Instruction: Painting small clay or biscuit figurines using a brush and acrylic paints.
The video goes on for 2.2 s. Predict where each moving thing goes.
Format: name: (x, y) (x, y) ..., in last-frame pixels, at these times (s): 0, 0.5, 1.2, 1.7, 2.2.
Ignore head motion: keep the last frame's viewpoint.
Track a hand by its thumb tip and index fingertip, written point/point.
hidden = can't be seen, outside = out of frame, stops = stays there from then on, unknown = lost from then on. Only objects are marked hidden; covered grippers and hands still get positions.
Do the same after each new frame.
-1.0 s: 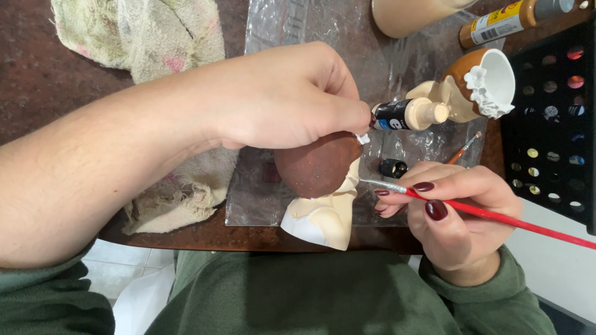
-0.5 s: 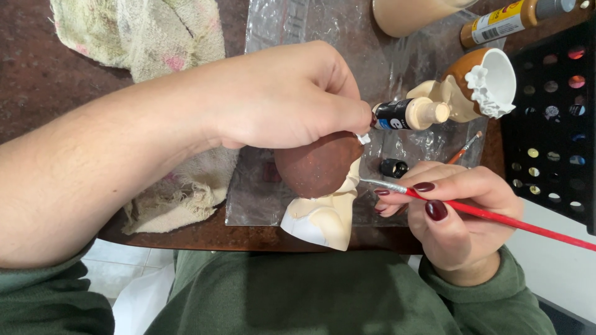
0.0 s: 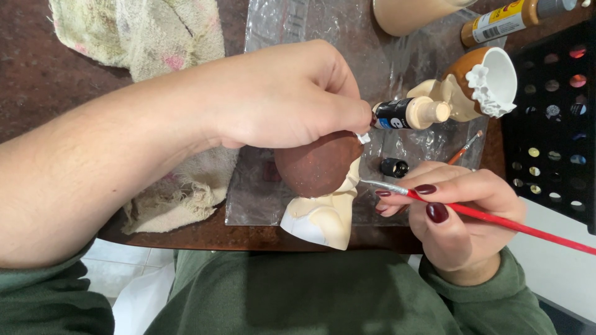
red-handled paintbrush: (480, 215) (479, 215) (478, 216) (478, 216) (490, 223)
left hand: (368, 121)/(351, 144) (366, 122)/(349, 145) (367, 122)/(347, 145) (366, 121)/(348, 144) (369, 130)/(342, 157)
right hand: (436, 200)/(434, 189) (437, 201)/(433, 189) (434, 199)/(432, 190) (435, 201)/(433, 190) (459, 217)/(461, 202)

